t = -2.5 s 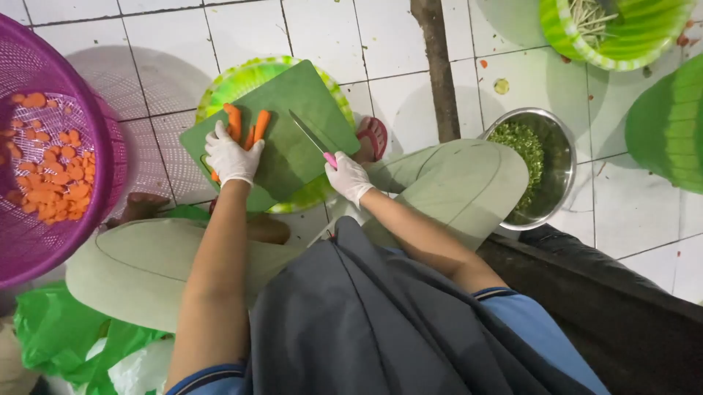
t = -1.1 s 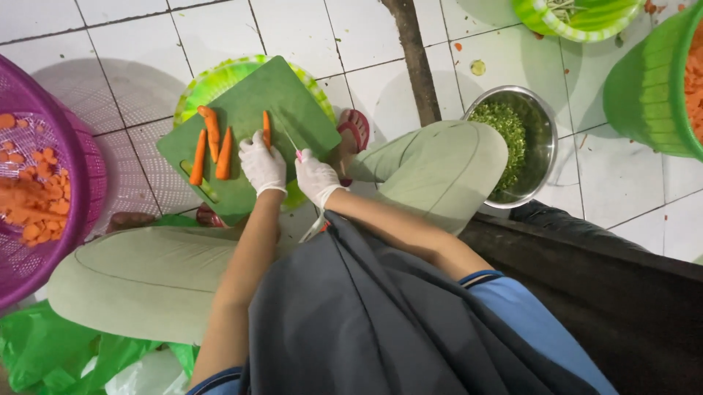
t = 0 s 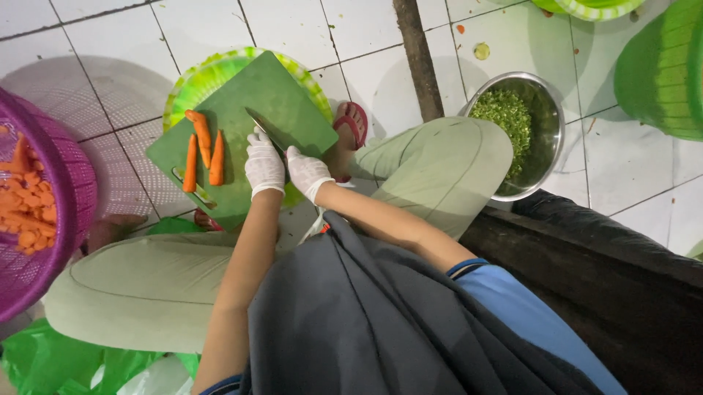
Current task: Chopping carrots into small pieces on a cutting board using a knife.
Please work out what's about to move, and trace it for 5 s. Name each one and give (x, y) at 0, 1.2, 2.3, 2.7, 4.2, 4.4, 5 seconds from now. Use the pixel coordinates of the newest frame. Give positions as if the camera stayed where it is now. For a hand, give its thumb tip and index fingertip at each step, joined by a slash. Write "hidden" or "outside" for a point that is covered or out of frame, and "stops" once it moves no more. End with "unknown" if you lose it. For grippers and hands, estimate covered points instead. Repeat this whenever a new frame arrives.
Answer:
knife with pink handle: (274, 138) (277, 148) (269, 143) (275, 154) (261, 147) (263, 149) (266, 156)
left hand: (281, 154)/(255, 128) (258, 153)/(252, 128) (266, 155)/(250, 131) (255, 151)/(246, 133) (267, 161)/(243, 142) (270, 159)/(245, 142) (255, 165)/(242, 147)
right hand: (294, 163)/(295, 149) (294, 172)/(298, 164) (291, 170)/(290, 152) (296, 176)/(298, 163) (286, 168)/(281, 152) (288, 170)/(285, 155) (287, 176)/(289, 161)

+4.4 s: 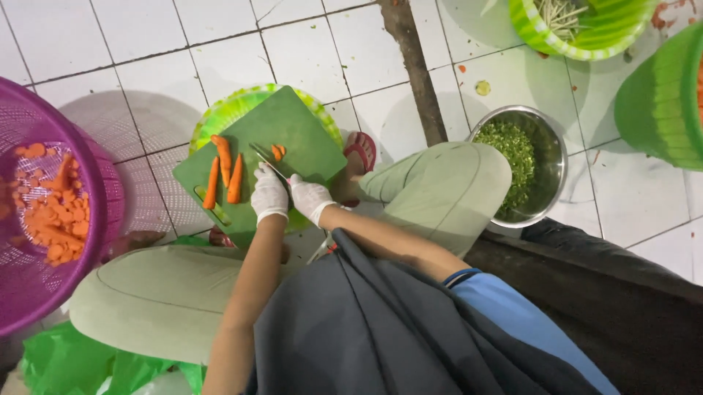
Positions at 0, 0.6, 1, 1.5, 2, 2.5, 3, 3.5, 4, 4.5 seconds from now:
knife with pink handle: (276, 169) (278, 175) (272, 166) (279, 178) (269, 165) (276, 176) (273, 171) (277, 181) (273, 173) (280, 183)
left hand: (282, 178)/(260, 163) (268, 183)/(256, 167) (286, 178)/(259, 166) (271, 177)/(255, 162) (282, 179)/(255, 161) (278, 184)/(254, 161) (278, 185)/(257, 167) (264, 170)/(259, 165) stops
right hand: (297, 188)/(296, 175) (296, 193)/(299, 181) (295, 187)/(292, 173) (301, 195)/(301, 184) (282, 171)/(291, 179) (295, 193)/(298, 181) (294, 192)/(292, 175) (297, 200)/(299, 187) (292, 194)/(293, 178) (299, 207)/(300, 190)

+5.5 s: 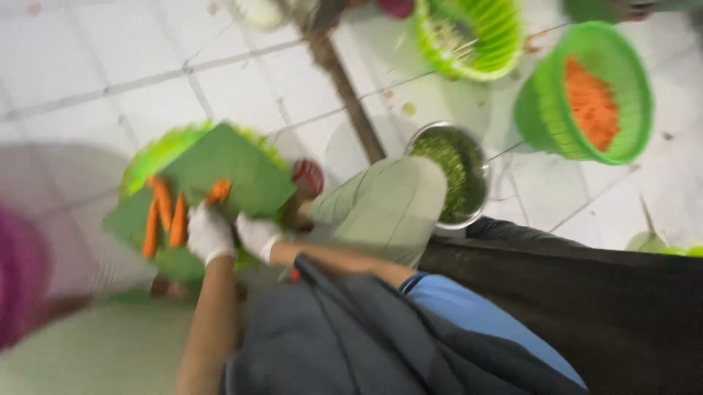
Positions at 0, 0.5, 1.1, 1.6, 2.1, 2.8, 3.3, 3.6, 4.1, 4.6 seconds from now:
knife with pink handle: (230, 215) (225, 223) (214, 214) (226, 222) (219, 214) (217, 215) (229, 223) (221, 221) (235, 216) (226, 221)
right hand: (248, 227)/(242, 211) (242, 239)/(246, 230) (224, 210)/(243, 229) (246, 239)/(247, 224) (239, 233)/(241, 218) (238, 234)/(239, 217) (244, 239)/(249, 222) (235, 231)/(242, 230) (248, 235)/(257, 223) (245, 241)/(250, 225)

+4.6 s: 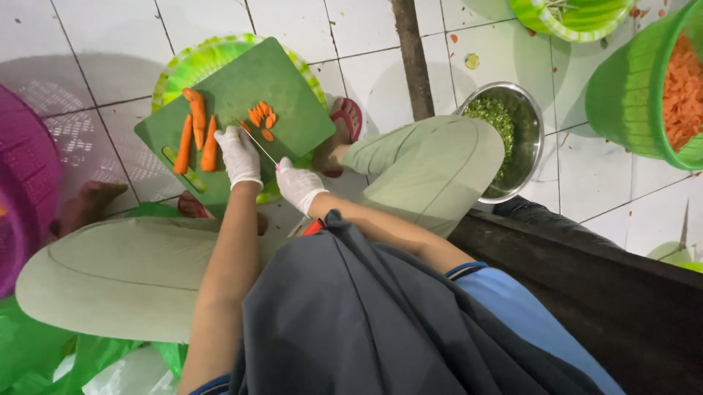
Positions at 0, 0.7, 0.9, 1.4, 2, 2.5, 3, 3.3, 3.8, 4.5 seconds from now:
right hand: (281, 176)/(287, 160) (276, 162)/(285, 169) (271, 153)/(287, 172) (276, 176)/(286, 167) (275, 168)/(283, 158) (284, 173)/(285, 156) (278, 176)/(287, 166) (280, 170)/(287, 166) (276, 172)/(283, 160) (270, 159)/(291, 174)

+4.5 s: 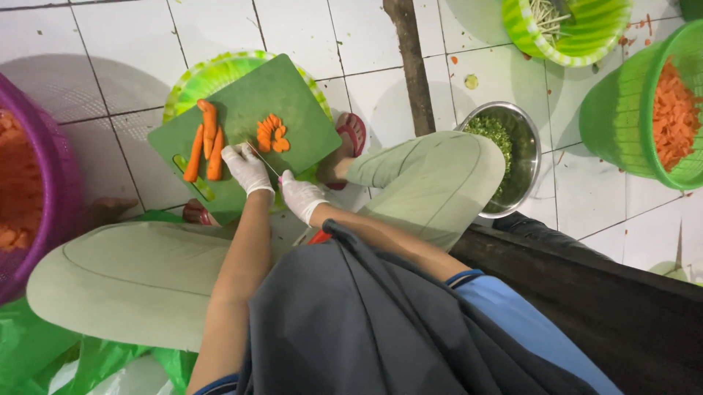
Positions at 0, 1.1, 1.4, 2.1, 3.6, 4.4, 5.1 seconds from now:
knife with pink handle: (270, 166) (268, 162) (265, 163) (274, 164) (271, 167) (266, 167) (263, 151)
left hand: (248, 143)/(245, 149) (247, 147)/(246, 153) (246, 149)/(247, 154) (239, 147)/(237, 146) (239, 146)/(234, 152) (241, 148)/(234, 145) (238, 154)/(230, 151)
right hand: (277, 168)/(296, 184) (278, 181)/(286, 179) (276, 183)/(287, 178) (278, 176)/(289, 171) (281, 185)/(289, 184) (274, 184)/(283, 176) (274, 168)/(284, 165)

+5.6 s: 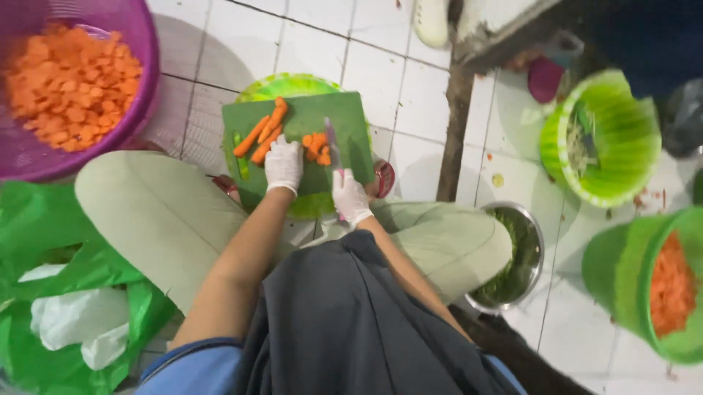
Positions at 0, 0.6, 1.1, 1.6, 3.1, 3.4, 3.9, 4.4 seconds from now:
knife with pink handle: (335, 156) (361, 154) (340, 157) (335, 165) (319, 177) stops
left hand: (299, 149)/(295, 152) outside (204, 165)/(203, 157) (291, 150)/(294, 149) (296, 153)/(291, 153) (295, 154)/(292, 153) (293, 153)/(290, 154) (288, 151)/(289, 152)
right hand: (336, 172)/(344, 174) (363, 159)/(354, 172) (340, 174)/(347, 172) (336, 180)/(341, 183) (322, 195)/(330, 196) stops

